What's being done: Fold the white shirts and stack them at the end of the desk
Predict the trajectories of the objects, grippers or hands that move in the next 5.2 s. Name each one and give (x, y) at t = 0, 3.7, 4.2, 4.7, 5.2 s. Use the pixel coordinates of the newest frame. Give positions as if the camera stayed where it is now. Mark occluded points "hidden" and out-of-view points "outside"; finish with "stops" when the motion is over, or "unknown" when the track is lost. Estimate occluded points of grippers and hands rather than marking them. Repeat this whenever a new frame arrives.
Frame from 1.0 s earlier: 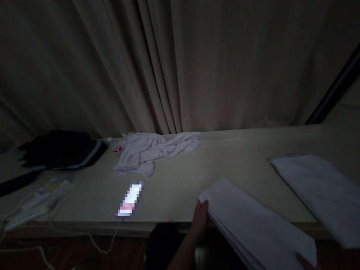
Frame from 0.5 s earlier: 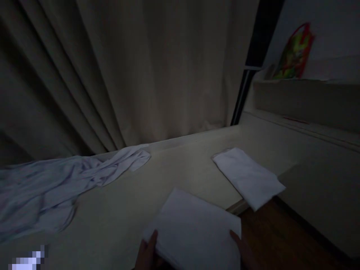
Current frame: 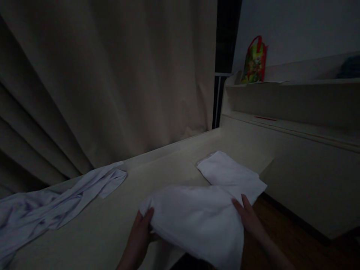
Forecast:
folded white shirt: (197, 220) (230, 187) stops
white long-sleeved collared shirt: (51, 208) hidden hidden hidden outside

